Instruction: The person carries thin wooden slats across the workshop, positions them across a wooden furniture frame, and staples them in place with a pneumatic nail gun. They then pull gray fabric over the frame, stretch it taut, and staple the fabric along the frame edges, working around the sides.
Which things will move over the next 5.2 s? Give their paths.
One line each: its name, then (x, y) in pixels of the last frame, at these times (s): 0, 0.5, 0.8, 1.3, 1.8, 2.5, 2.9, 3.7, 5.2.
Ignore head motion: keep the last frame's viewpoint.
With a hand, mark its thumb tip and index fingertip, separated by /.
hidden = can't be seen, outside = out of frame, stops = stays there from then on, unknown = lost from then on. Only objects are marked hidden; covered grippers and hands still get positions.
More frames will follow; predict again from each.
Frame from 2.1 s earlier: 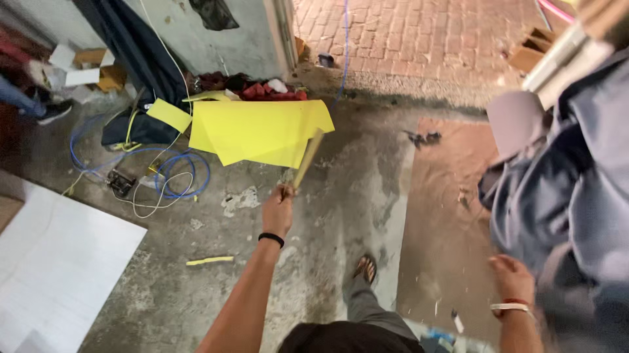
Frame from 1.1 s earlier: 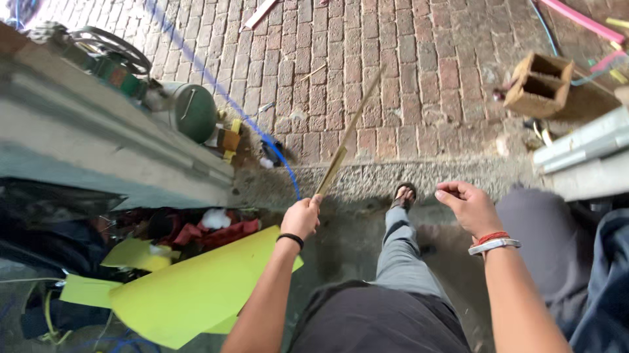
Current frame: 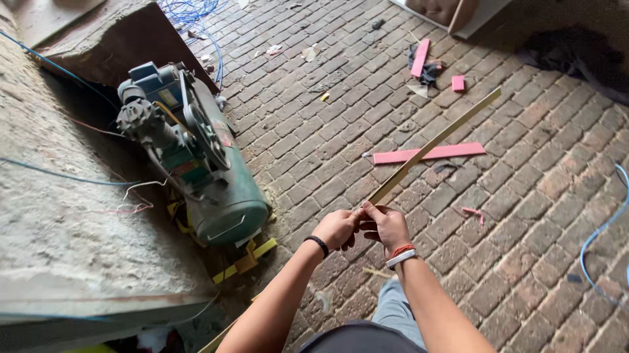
thin yellow wooden slat: (356, 211) (347, 85) (330, 46) outside outside outside outside outside outside
thin yellow wooden slat: (360, 207) (353, 74) (331, 41) outside outside outside outside outside outside
left hand: (361, 209)/(355, 234) (343, 95)/(341, 110) (328, 55)/(327, 67) outside outside outside outside outside outside
right hand: (368, 204)/(362, 214) (370, 62)/(368, 68) (371, 13)/(369, 17) outside outside outside outside outside outside

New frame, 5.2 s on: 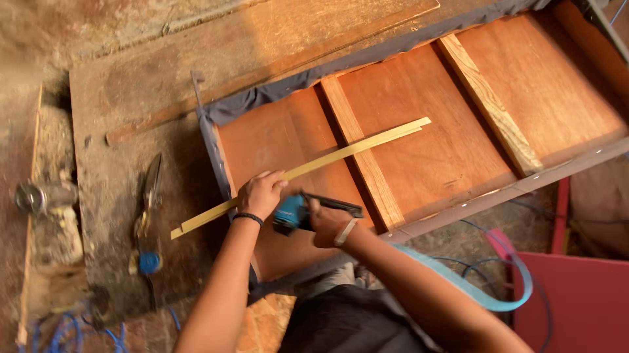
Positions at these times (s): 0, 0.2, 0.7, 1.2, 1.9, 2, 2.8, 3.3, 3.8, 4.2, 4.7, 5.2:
thin yellow wooden slat: (300, 172) (306, 174) (333, 157) (447, 128) (543, 167) (541, 172) (541, 179) stops
thin yellow wooden slat: (303, 168) (306, 171) (321, 158) (361, 149) stops
blue pneumatic staple gun: (307, 213) (370, 215) (612, 175) outside outside outside outside outside outside outside (584, 81) outside
silver strip of staples: hidden hidden hidden hidden hidden hidden hidden hidden hidden (447, 157) (452, 189) (571, 123)
left hand: (284, 182)/(283, 171) (303, 172)/(300, 159) (418, 129)/(419, 122) (513, 99)/(509, 99) (620, 143)/(614, 140) (620, 145)/(613, 144) (600, 166)/(583, 164) outside (540, 95)/(541, 104) (435, 142)/(448, 142) (445, 177)/(453, 167) (569, 111)/(556, 104)
right hand: (320, 232)/(311, 201) (378, 244)/(375, 216) (552, 216)/(560, 214) outside outside outside outside outside outside/(614, 91) (574, 119)/(570, 125) (551, 87)/(555, 89) outside/(601, 137)

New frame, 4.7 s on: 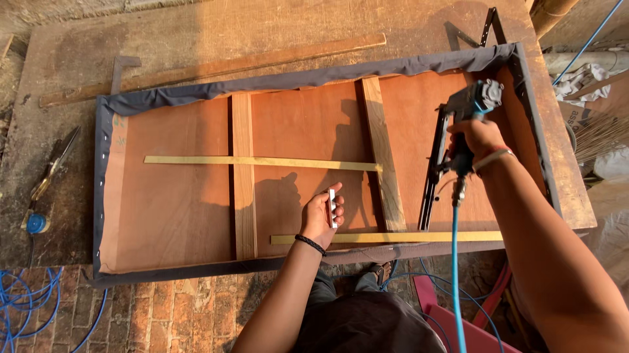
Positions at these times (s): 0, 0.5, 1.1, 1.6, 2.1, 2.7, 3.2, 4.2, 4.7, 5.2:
thin yellow wooden slat: (413, 236) (413, 236) (413, 236) (413, 236) (390, 224) (394, 221) (391, 212) (408, 184) (385, 212) (390, 213)
blue pneumatic staple gun: (464, 127) (482, 202) (538, 215) (551, 225) (573, 266) (570, 271) (561, 240) (548, 269) (552, 262) (563, 247)
silver strip of staples: (332, 208) (422, 168) hidden hidden hidden hidden hidden hidden hidden hidden
left hand: (327, 195)/(340, 186) (419, 155)/(415, 145) (461, 197)/(463, 184) (491, 190)/(503, 218) (507, 221)/(505, 212) (518, 214)/(506, 209) (491, 195)/(483, 194) (531, 177)/(515, 158) (501, 203)/(492, 196) (508, 201)/(501, 200)
right hand: (451, 126)/(455, 130) (479, 211)/(458, 189) (538, 227)/(527, 197) (543, 234)/(524, 207) (555, 273)/(556, 277) (551, 273)/(550, 275) (540, 236)/(546, 242) (528, 261)/(529, 265) (532, 258)/(533, 264) (542, 248)/(545, 254)

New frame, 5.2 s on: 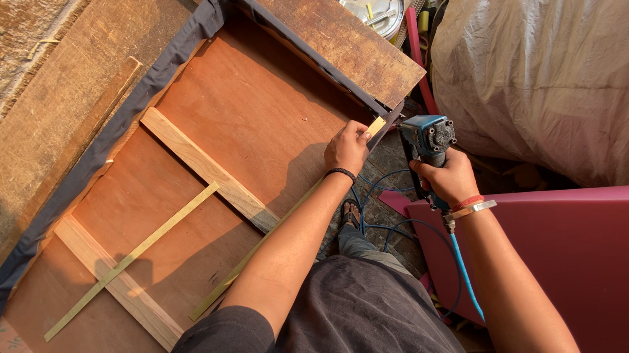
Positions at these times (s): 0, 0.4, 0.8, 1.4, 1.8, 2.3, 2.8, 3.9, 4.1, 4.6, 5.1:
thin yellow wooden slat: (293, 214) (294, 215) (293, 218) (294, 215) (293, 216) (292, 220) (299, 214) (289, 223) (285, 227) (275, 234) (276, 229)
blue pneumatic staple gun: (429, 149) (417, 140) (413, 131) (403, 135) (382, 157) (378, 163) (367, 184) (334, 220) (331, 220) (312, 244) (299, 258)
left hand: (368, 133)/(363, 134) (370, 135)/(365, 134) (375, 134)/(368, 135) (355, 162)/(351, 150) (350, 160)/(347, 148) (330, 191)/(323, 181) (315, 209)/(311, 197) (293, 234)/(291, 219) (279, 249)/(278, 234) (273, 259)/(271, 241) (262, 270)/(260, 252)
right hand: (413, 164)/(420, 167) (411, 158)/(420, 161) (412, 151)/(422, 156) (401, 158)/(415, 165) (383, 174)/(398, 180) (376, 184)/(388, 188) (364, 202)/(372, 204) (331, 239)/(345, 240) (328, 243)/(333, 241) (310, 263)/(318, 262) (292, 275)/(305, 276)

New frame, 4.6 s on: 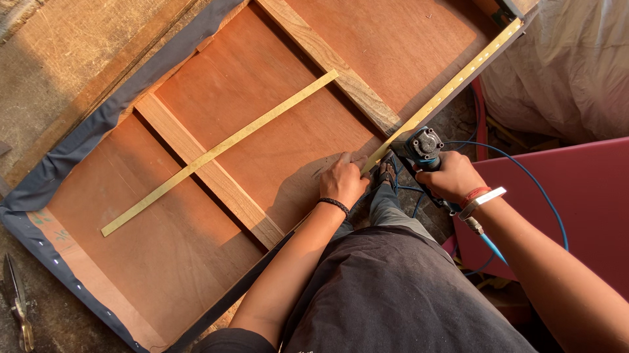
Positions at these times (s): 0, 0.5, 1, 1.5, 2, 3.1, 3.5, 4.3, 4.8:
thin yellow wooden slat: (393, 138) (402, 129) (409, 108) (402, 112) (408, 114) (403, 114) stops
thin yellow wooden slat: (218, 149) (218, 149) (218, 149) (218, 149) (218, 149) (218, 149) (210, 141) (161, 231) (177, 240)
blue pneumatic staple gun: (423, 157) (407, 170) (382, 168) (365, 182) (357, 199) (346, 198) (333, 179) (322, 183) (317, 185)
left hand: (366, 177)/(363, 159) (353, 188)/(350, 170) (309, 206)/(304, 195) (311, 201)/(305, 191) (316, 203)/(315, 190) (295, 198)/(302, 186) (250, 146)/(237, 126) (221, 169)/(209, 150) (266, 133)/(271, 122)
right hand: (420, 175)/(424, 177) (398, 187)/(407, 191) (379, 187)/(387, 183) (364, 198)/(374, 202) (352, 218)/(364, 224) (337, 217)/(352, 222) (329, 200)/(342, 199) (321, 206)/(338, 203) (318, 206)/(329, 198)

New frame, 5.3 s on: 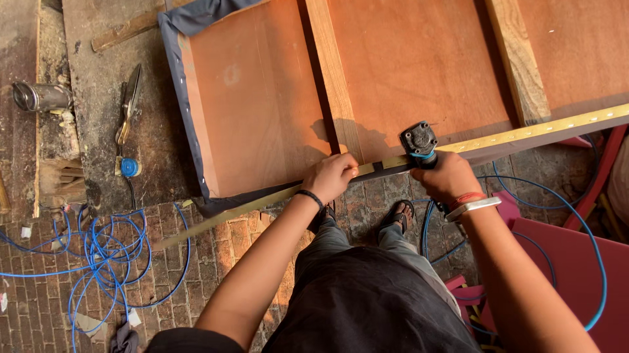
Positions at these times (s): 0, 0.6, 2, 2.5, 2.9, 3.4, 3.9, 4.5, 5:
thin yellow wooden slat: (265, 201) (293, 198) (278, 192) (259, 201) (264, 202) (261, 203) (258, 202) (252, 197) (252, 203)
blue pneumatic staple gun: (422, 150) (448, 190) (422, 186) (413, 194) (390, 201) (376, 204) (346, 207) (321, 199) (314, 209)
left hand: (356, 169)/(352, 169) (386, 167)/(383, 165) (339, 184)/(339, 175) (346, 187)/(345, 178) (348, 188)/(350, 177) (311, 196)/(310, 185) (311, 194)/(311, 186) (284, 191)/(286, 183) (274, 202)/(278, 196)
right hand: (413, 173)/(424, 167) (427, 200)/(434, 209) (405, 202)/(414, 212) (397, 209)/(402, 216) (374, 215)/(383, 226) (359, 220)/(366, 228) (334, 222)/(346, 233) (312, 216)/(321, 224) (301, 227)/(309, 235)

